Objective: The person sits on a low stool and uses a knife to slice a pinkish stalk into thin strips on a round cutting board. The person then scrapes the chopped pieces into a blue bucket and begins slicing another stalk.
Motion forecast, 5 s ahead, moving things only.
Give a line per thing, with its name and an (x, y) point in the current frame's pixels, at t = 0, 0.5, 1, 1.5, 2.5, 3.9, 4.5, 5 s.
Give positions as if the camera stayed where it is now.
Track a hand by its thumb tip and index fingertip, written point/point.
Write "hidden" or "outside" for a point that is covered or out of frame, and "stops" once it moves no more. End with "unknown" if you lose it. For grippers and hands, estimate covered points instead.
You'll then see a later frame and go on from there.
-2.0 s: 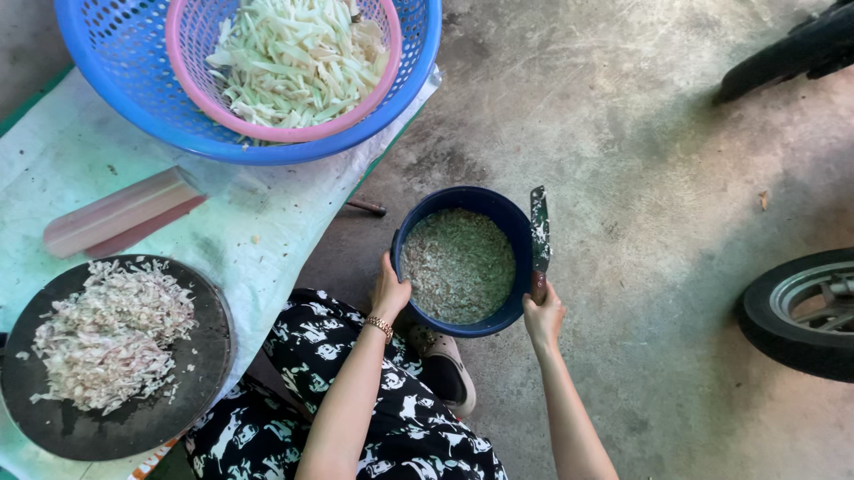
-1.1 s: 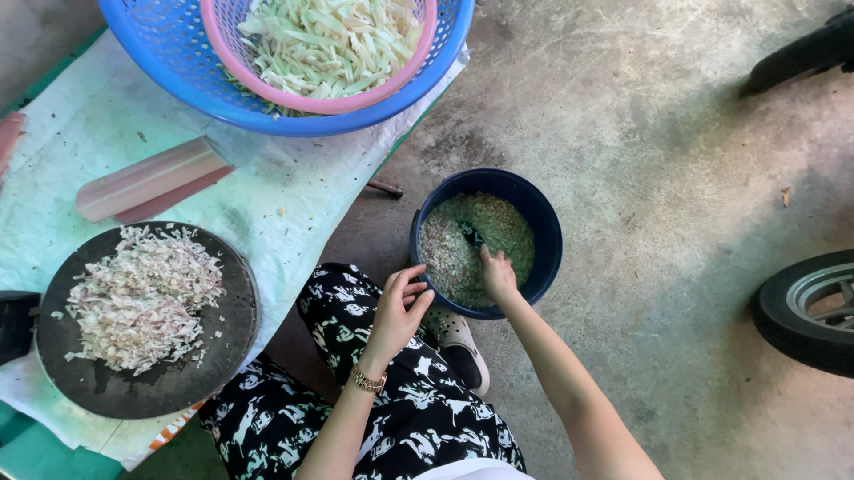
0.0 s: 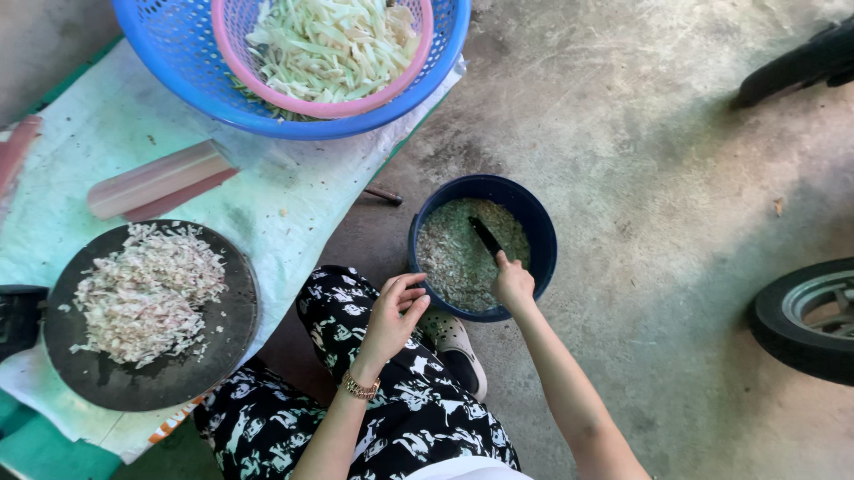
knife with wooden handle: (491, 245) (487, 246) (509, 267) (507, 260) (465, 245) (270, 237) (298, 238) (312, 235)
round dark cutting board: (151, 316) (151, 316) (151, 316) (151, 316) (151, 316) (181, 327) (200, 322) (213, 318)
pile of chopped stalk pieces: (149, 293) (149, 293) (149, 293) (149, 293) (149, 293) (168, 306) (188, 300) (197, 298)
left hand: (428, 298)/(426, 276) (419, 299)/(418, 277) (417, 300)/(416, 279) (403, 297)/(402, 276) (364, 296)/(361, 274) (145, 342)/(127, 354) (127, 322)/(150, 330) (142, 323)/(151, 328)
right hand: (505, 277)/(501, 249) (487, 268)/(486, 251) (540, 282)/(521, 269) (529, 295)/(533, 264) (465, 289)/(465, 275) (284, 273)/(309, 269) (302, 279)/(312, 277) (310, 276)/(323, 276)

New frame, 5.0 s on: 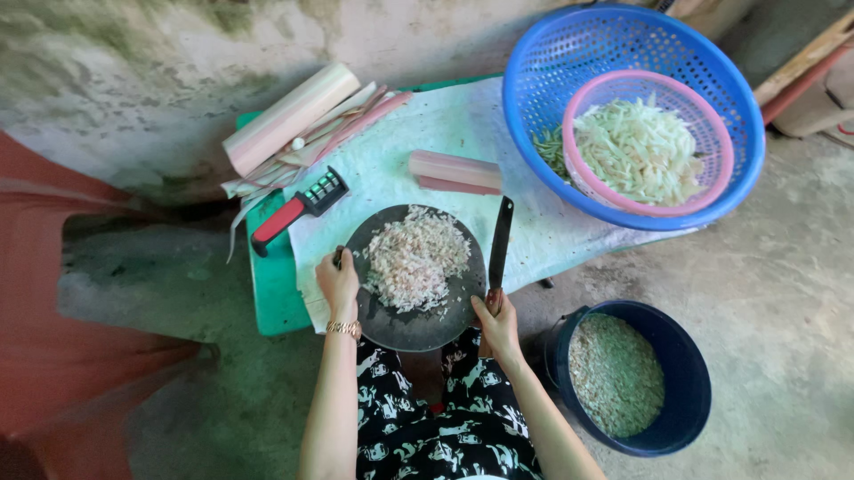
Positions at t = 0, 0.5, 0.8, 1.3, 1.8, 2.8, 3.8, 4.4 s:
knife with wooden handle: (496, 269) (568, 331) (637, 395) (607, 425) (608, 430) (568, 418) (607, 416) (560, 387)
round dark cutting board: (414, 279) (489, 310) (567, 360) (570, 388) (560, 385) (574, 386) (580, 394) (579, 392)
pile of chopped stalk pieces: (415, 259) (493, 292) (569, 344) (572, 373) (595, 378) (604, 376) (611, 371) (635, 364)
left hand: (346, 247)/(342, 254) (426, 267)/(414, 263) (503, 310)/(489, 303) (518, 328)/(508, 319) (514, 328)/(506, 318) (520, 327)/(512, 319) (529, 346)/(518, 316) (522, 350)/(516, 314)
right hand: (474, 297)/(481, 304) (535, 360)/(540, 362) (605, 409)/(608, 407) (589, 444)/(595, 434) (608, 461)/(612, 439) (583, 465)/(586, 449) (618, 454)/(617, 446) (569, 425)/(565, 416)

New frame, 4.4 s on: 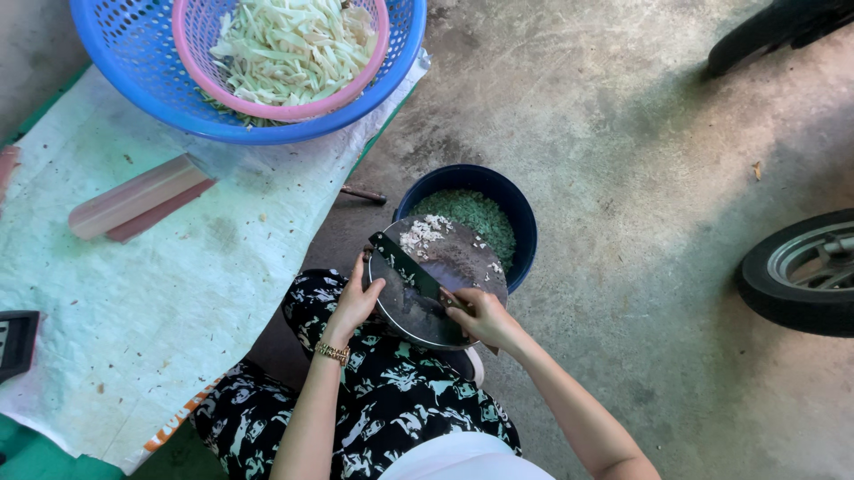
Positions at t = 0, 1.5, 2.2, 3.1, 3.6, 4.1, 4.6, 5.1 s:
knife with wooden handle: (427, 287) (497, 294) (507, 240) (279, 217) (184, 246) (199, 246) (222, 265) (328, 247)
round dark cutting board: (436, 281) (438, 281) (436, 284) (205, 331) (143, 368) (145, 366) (158, 358) (131, 347)
left hand: (382, 280)/(359, 253) (386, 282)/(361, 260) (391, 284)/(379, 286) (149, 373)/(130, 367) (100, 417)/(98, 414) (107, 409)/(102, 409) (128, 397)/(105, 403) (236, 318)/(171, 307)
right hand: (451, 312)/(448, 305) (528, 314)/(520, 307) (508, 262)/(506, 266) (298, 251)/(302, 247) (212, 275)/(225, 273) (226, 280)/(233, 275) (249, 298)/(260, 289) (347, 285)/(349, 274)

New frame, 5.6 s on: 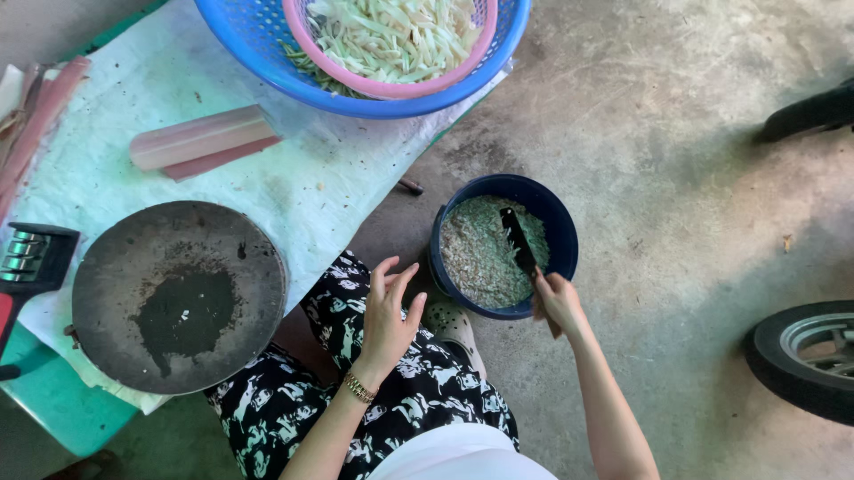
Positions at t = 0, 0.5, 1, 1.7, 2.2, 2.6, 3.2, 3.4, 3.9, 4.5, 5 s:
knife with wooden handle: (527, 261) (506, 256) (538, 251) (508, 258) (550, 252) (498, 267) (541, 269) (544, 255) (497, 268) (241, 250) (241, 257)
round dark cutting board: (179, 297) (179, 297) (179, 297) (179, 297) (179, 297) (179, 297) (179, 297) (179, 297) (179, 297) (179, 297) (205, 291)
left hand: (424, 294)/(414, 266) (424, 296)/(418, 272) (433, 283)/(423, 262) (504, 291)/(502, 274) (500, 316)/(500, 299) (483, 313)/(482, 294) (451, 307)/(451, 289) (453, 309)/(453, 291) (407, 299)/(407, 276) (259, 366)/(199, 362) (247, 363)/(195, 360)
right hand: (539, 275)/(537, 288) (505, 265)/(516, 258) (560, 271)/(552, 252) (499, 266)/(499, 251) (542, 286)/(550, 259) (488, 277)/(496, 270) (574, 301)/(562, 280) (568, 295)/(554, 274) (491, 287)/(496, 251) (299, 285)/(276, 253) (303, 289)/(280, 259)

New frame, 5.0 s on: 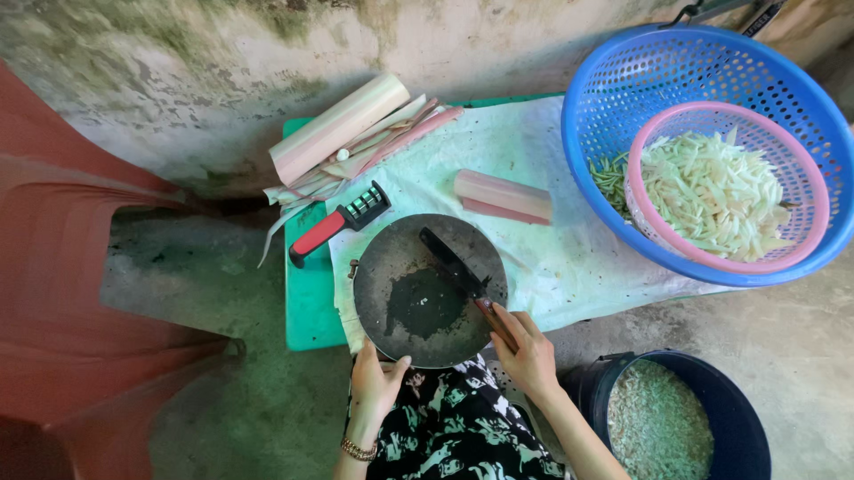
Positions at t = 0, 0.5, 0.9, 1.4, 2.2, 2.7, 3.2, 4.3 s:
knife with wooden handle: (470, 284) (477, 294) (480, 290) (487, 297) (503, 289) (512, 315) (510, 320) (507, 292)
short pinkish stalk piece: (503, 196) (503, 196) (503, 196) (503, 196) (503, 196) (507, 202) (503, 201) (422, 307)
white woven sack sheet: (547, 244) (552, 240) (545, 240) (541, 242) (527, 213) stops
left hand: (407, 359)/(375, 329) (379, 309)/(362, 313) (375, 353)/(372, 366) (370, 354)/(379, 358) (366, 356)/(357, 361) (521, 222)/(528, 195) (518, 223)/(536, 187) (454, 309)/(455, 289)
right hand: (494, 335)/(497, 304) (495, 349)/(507, 311) (509, 338)/(504, 335) (478, 351)/(471, 351) (505, 360)/(509, 361) (528, 397)/(523, 365) (522, 386)/(525, 361) (567, 281)/(567, 265)

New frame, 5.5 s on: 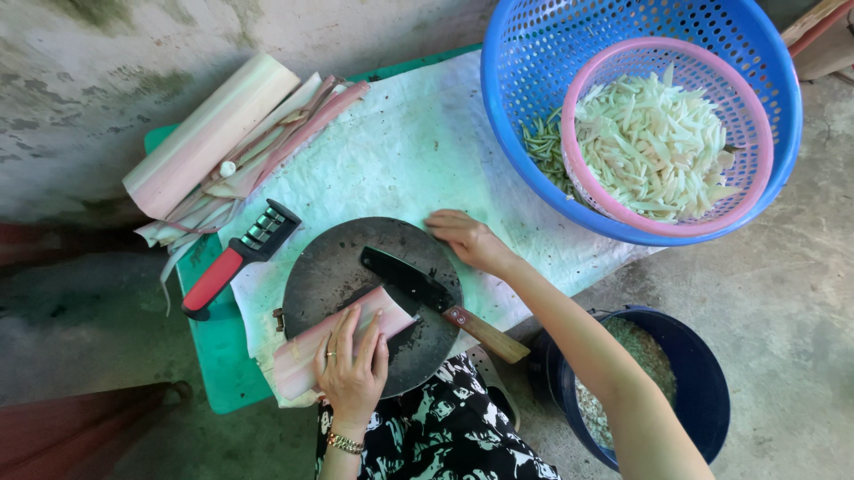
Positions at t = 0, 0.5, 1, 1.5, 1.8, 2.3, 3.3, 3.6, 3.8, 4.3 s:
short pinkish stalk piece: (343, 340) (345, 340) (342, 336) (338, 344) (339, 338) (337, 338) (336, 335) (334, 336) (330, 335) (337, 318)
right hand: (448, 239)/(432, 231) (427, 201)/(424, 195) (406, 196)/(402, 195) (597, 304)/(595, 296) (674, 376)/(668, 363) (530, 280)/(530, 268) (309, 141)/(302, 124) (414, 246)/(403, 241) (460, 325)/(465, 296) (458, 355)/(454, 323)

